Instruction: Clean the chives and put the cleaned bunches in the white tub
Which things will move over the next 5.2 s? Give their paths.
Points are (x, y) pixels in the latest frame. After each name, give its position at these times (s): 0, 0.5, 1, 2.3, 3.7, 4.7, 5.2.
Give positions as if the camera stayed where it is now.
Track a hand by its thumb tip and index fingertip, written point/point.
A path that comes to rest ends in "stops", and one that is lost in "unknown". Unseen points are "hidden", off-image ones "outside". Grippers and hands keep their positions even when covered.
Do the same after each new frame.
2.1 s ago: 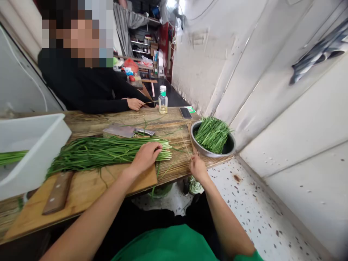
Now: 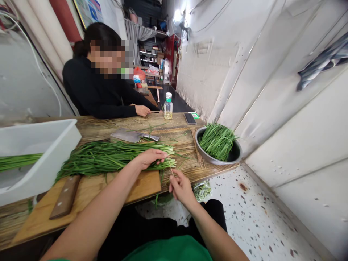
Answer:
thin bamboo skewer: (175, 183) (175, 184) (175, 184) (175, 189) stops
right hand: (171, 175)/(169, 171) (173, 170)/(170, 164) (173, 169)/(170, 163) (173, 167)/(170, 170) stops

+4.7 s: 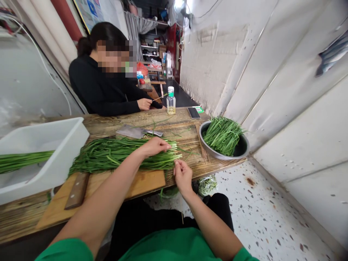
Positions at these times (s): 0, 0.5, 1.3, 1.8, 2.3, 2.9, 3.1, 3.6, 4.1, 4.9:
left hand: (171, 148)/(170, 150) (172, 149)/(172, 149) (173, 152)/(174, 151) (173, 152)/(174, 150) (174, 152)/(174, 150) (174, 152)/(174, 150) (174, 153)/(174, 150) (173, 155)/(174, 153) (169, 149)/(171, 145) (174, 149)/(174, 151)
right hand: (177, 161)/(173, 163) (177, 163)/(173, 165) (177, 163)/(174, 163) (178, 163)/(173, 163) (178, 164)/(174, 163) (177, 164)/(174, 164) (177, 164)/(174, 164) (177, 162)/(173, 165) (176, 169)/(173, 166) (177, 163)/(173, 164)

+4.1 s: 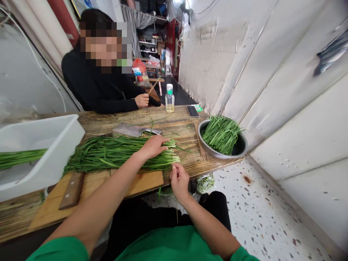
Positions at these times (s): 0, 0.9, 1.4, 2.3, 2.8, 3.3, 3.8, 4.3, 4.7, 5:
thin bamboo skewer: (175, 185) (177, 183) (177, 183) (177, 184) (177, 183) (184, 151) (205, 173) (231, 184) (188, 191) (185, 196)
small bunch of green chives: (129, 163) (131, 161) (131, 162) (131, 162) (130, 163) (133, 147) (156, 149) (182, 147) (139, 160) (135, 172)
left hand: (168, 147)/(170, 143) (172, 148)/(172, 150) unknown
right hand: (174, 168)/(171, 165) (176, 162)/(172, 163) (176, 162)/(172, 163) (176, 162)/(172, 165) (176, 163)/(172, 165) (174, 129)/(172, 133) (204, 156)/(200, 156) (232, 175)/(228, 168) (186, 170)/(182, 171) (182, 174)/(178, 176)

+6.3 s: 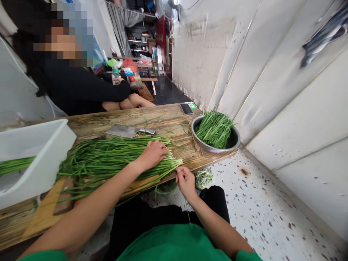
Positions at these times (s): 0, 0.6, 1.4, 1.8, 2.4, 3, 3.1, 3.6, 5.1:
left hand: (168, 157)/(170, 156) (174, 153)/(175, 155) (175, 154)/(174, 156) (175, 154)/(175, 155) (174, 157)/(174, 158) (168, 157)/(169, 156) (167, 161)/(168, 159) (167, 154)/(163, 158) (169, 154)/(169, 154)
right hand: (179, 169)/(176, 172) (178, 167)/(175, 169) (178, 167)/(175, 168) (178, 166)/(174, 169) (178, 167)/(174, 170) (179, 176)/(175, 176) (178, 178)/(174, 178) (177, 170)/(173, 173) (174, 167)/(170, 169)

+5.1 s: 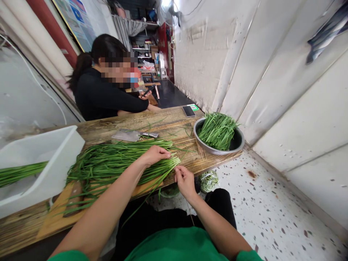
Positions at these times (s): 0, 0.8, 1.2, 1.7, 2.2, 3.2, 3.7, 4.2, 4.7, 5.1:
thin bamboo skewer: (183, 188) (182, 193) (183, 192) (182, 187) (183, 184) (182, 184) (183, 183) (183, 193) (184, 197) (186, 194)
small bunch of green chives: (130, 180) (132, 183) (133, 183) (132, 182) (132, 185) (132, 180) (132, 179) (136, 187) (138, 190) (139, 187)
left hand: (172, 157)/(172, 156) (169, 157)/(169, 158) (170, 156)/(171, 156) (176, 163)/(173, 166) (176, 163)/(171, 167) (173, 162)/(170, 162) (174, 160)/(171, 161) (172, 164)/(173, 167) (173, 165)/(172, 164) (174, 159)/(173, 160)
right hand: (177, 169)/(173, 171) (179, 179)/(175, 179) (179, 176)/(176, 177) (179, 173)/(175, 175) (178, 171)/(174, 177) (177, 171)/(172, 170) (177, 171)/(173, 171) (180, 183)/(176, 182) (181, 185)/(177, 186) (182, 181)/(177, 181)

